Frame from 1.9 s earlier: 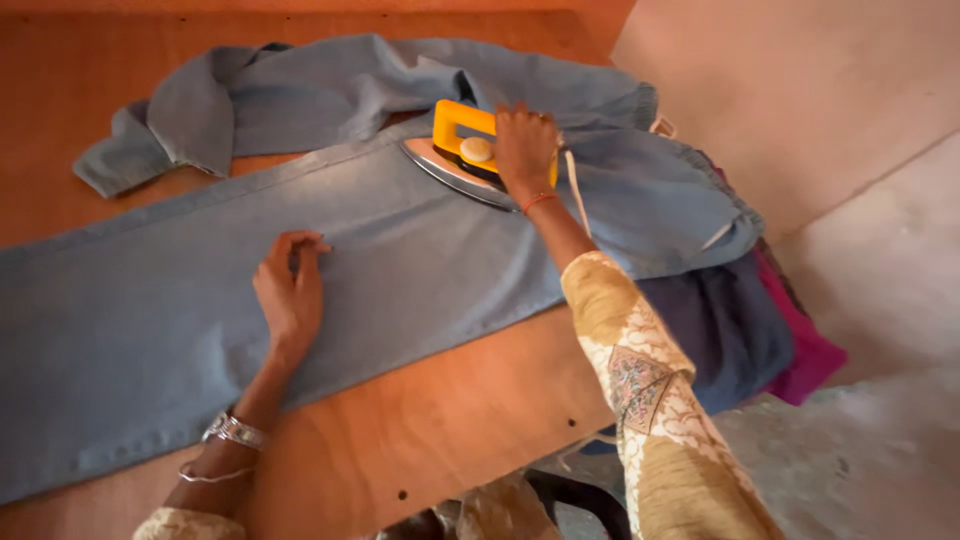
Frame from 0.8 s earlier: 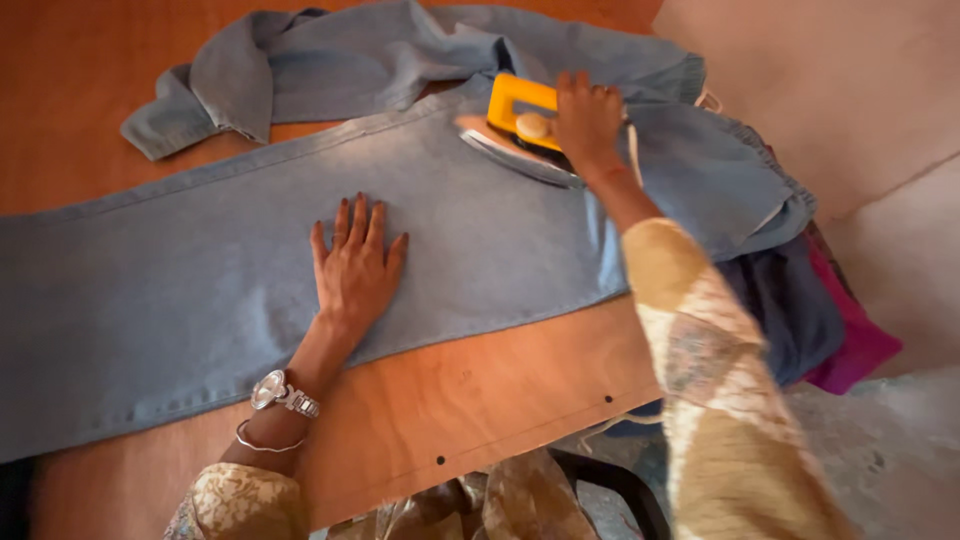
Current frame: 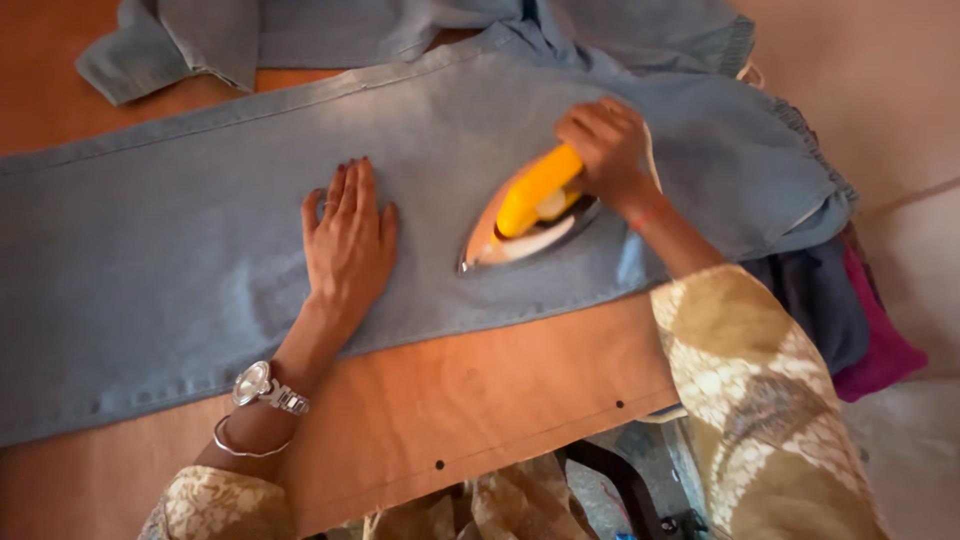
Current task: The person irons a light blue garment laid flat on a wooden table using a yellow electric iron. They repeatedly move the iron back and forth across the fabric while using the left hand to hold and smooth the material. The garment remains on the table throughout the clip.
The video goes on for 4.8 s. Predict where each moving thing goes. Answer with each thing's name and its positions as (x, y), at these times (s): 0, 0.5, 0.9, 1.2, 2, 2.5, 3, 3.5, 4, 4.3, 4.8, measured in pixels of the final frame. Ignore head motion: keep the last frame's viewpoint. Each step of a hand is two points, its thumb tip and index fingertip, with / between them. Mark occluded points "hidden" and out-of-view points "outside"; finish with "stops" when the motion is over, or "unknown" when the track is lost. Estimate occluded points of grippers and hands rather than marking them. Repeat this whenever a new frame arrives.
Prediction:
yellow electric iron: (537, 210) (494, 79) (445, 210) (420, 137) (379, 220) (285, 124) (286, 272) (198, 147) (382, 263) (441, 160) (491, 161)
left hand: (388, 208)/(360, 159) (386, 209)/(354, 160) (363, 186)/(333, 146) (348, 192)/(295, 149) (519, 335)/(524, 309) (518, 336)/(514, 314) (518, 333)/(511, 311) (507, 317)/(512, 300) (506, 318)/(511, 296) (511, 320)/(514, 291) (478, 279)/(495, 238)
right hand: (550, 158)/(564, 135) (503, 54)/(523, 42) (470, 169)/(469, 148) (441, 102)/(448, 83) (399, 180)/(396, 154) (292, 73)/(303, 66) (300, 222)/(288, 195) (209, 103)/(210, 81) (398, 214)/(394, 185) (456, 128)/(473, 108) (511, 136)/(527, 121)

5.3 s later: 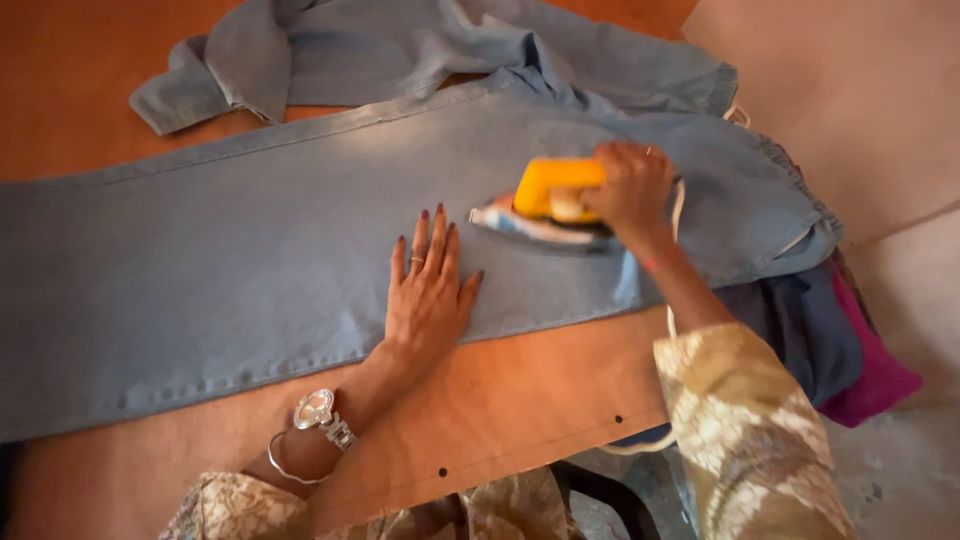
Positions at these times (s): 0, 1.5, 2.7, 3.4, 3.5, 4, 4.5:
yellow electric iron: (566, 204) (584, 183) (547, 230) stops
left hand: (477, 273)/(450, 225) (473, 280)/(452, 235) (454, 255)/(418, 214) (434, 257)/(426, 222) (431, 251)/(417, 212) (424, 247)/(396, 204) (425, 246)/(397, 203)
right hand: (586, 178)/(602, 168) (623, 157)/(629, 148) (574, 197)/(575, 179) stops

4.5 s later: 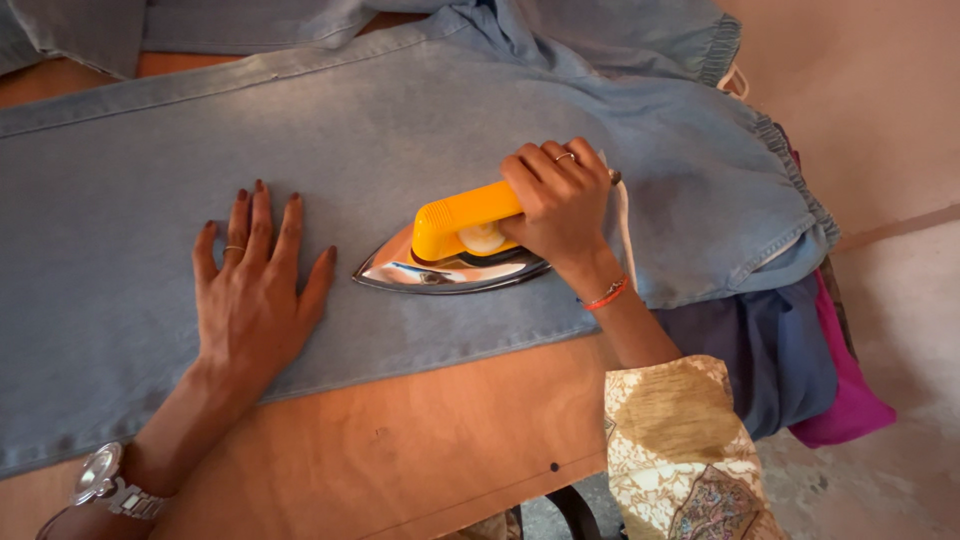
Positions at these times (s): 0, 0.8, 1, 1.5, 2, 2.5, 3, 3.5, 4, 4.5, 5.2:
yellow electric iron: (473, 240) (579, 129) (531, 142) (418, 235) (562, 117) (440, 216) (514, 147) (499, 176) (440, 223) (547, 136) (494, 149)
left hand: (327, 256)/(290, 199) (328, 255)/(292, 196) (328, 257)/(285, 196) (305, 238)/(245, 179) (327, 253)/(281, 199) (308, 239)/(272, 191) (258, 207)/(260, 186) (280, 218)/(273, 191) (276, 220)/(264, 187) (304, 225)/(282, 198) (313, 236)/(280, 201)
right hand: (513, 195)/(516, 179) (628, 109)/(635, 77) (566, 131)/(568, 91) (437, 209)/(424, 167) (588, 99)/(611, 61) (448, 203)/(454, 157) (545, 135)/(557, 115) (517, 161)/(529, 123) (480, 205)/(459, 178) (561, 132)/(589, 84) (546, 147)/(540, 104)

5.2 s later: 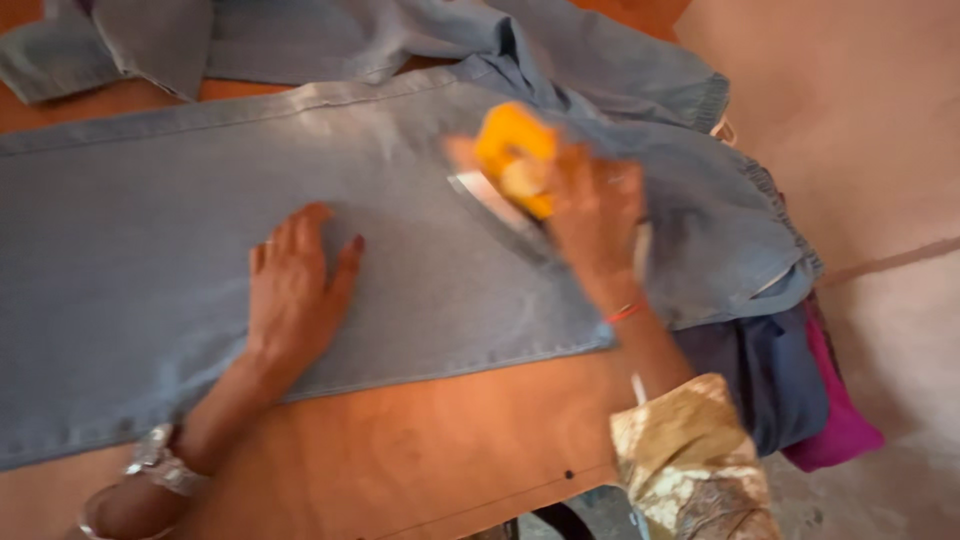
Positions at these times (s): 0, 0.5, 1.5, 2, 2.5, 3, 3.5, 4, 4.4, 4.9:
yellow electric iron: (521, 177) (550, 165) (484, 177) (466, 121) (469, 283) (455, 123) (386, 314) (358, 115) (273, 215) (458, 184)
left hand: (354, 246)/(326, 213) (374, 264)/(339, 225) (371, 260)/(343, 220) (366, 256)/(344, 220) (290, 225)/(273, 191) (298, 229)/(279, 189) (191, 188)/(182, 172) (210, 185)/(191, 155) (121, 162)/(128, 151) (335, 243)/(318, 201)
right hand: (567, 178)/(564, 140) (582, 152)/(601, 117) (497, 131)/(529, 144) (466, 57)/(499, 83) (476, 249)/(507, 225) (458, 66)/(491, 94) (383, 277)/(426, 247) (344, 59)/(389, 82) (232, 174)/(309, 175) (455, 147)/(497, 151)

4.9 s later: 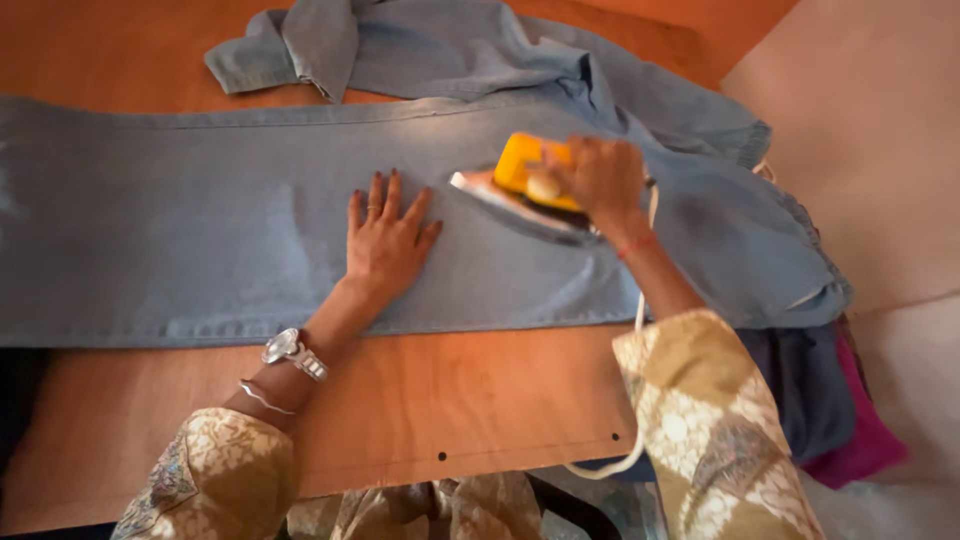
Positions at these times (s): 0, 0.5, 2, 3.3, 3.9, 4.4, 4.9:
yellow electric iron: (540, 186) (559, 166) (614, 176) (591, 304) (566, 304) (582, 313) (586, 295)
light blue denim trousers: (465, 218) (465, 218) (465, 218) (461, 205) (456, 203) (356, 233) (377, 243)
left hand: (434, 224)/(424, 189) (435, 224)/(424, 186) (436, 227)/(426, 188) (226, 190)/(141, 163) (209, 187)/(181, 190) (210, 226)/(199, 211) (544, 415)/(556, 387)
right hand: (543, 154)/(574, 162) (569, 123)/(595, 141) (628, 130)/(650, 153) (597, 267)/(629, 280) (566, 275)/(601, 280) (575, 289)/(615, 291) (590, 262)/(626, 260)

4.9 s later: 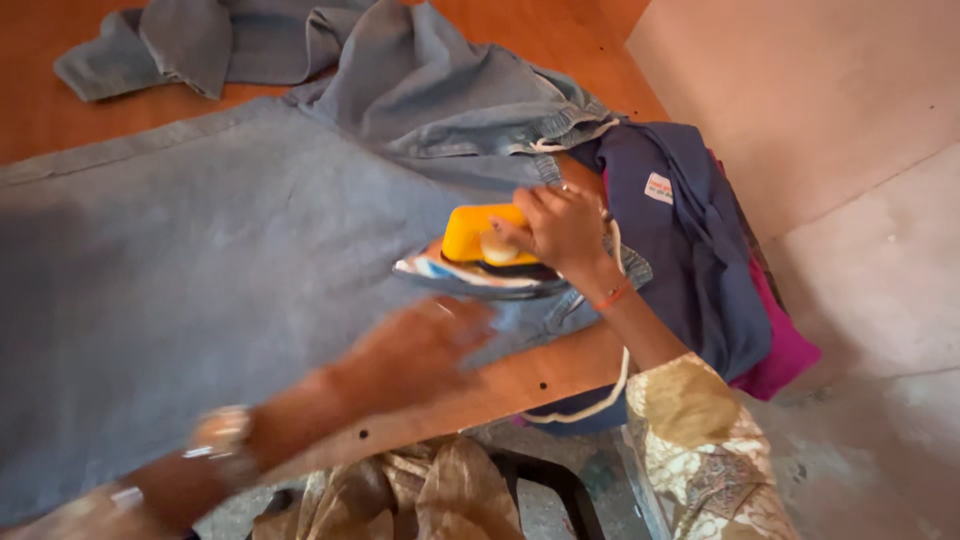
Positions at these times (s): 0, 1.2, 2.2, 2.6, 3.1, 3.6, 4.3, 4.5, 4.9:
yellow electric iron: (495, 252) (508, 278) (493, 265) (454, 173) (452, 277) (423, 179) (488, 220) (478, 185) (467, 277)
light blue denim trousers: (255, 228) (268, 239) (277, 224) stops
left hand: (463, 374)/(472, 346) (486, 414)/(535, 396) (511, 410)/(538, 360) (511, 407)/(538, 344) (504, 400)/(511, 372) (492, 386)/(503, 372) (477, 368)/(474, 357) (471, 357)/(477, 339) (483, 401)/(512, 359)
right hand: (491, 218)/(528, 211) (505, 254)/(545, 230) (497, 246)/(522, 204) (446, 136)/(482, 141) (452, 261)/(490, 225) (412, 142)/(456, 150) (485, 190)/(520, 182) (479, 142)/(511, 151) (473, 237)/(507, 230)

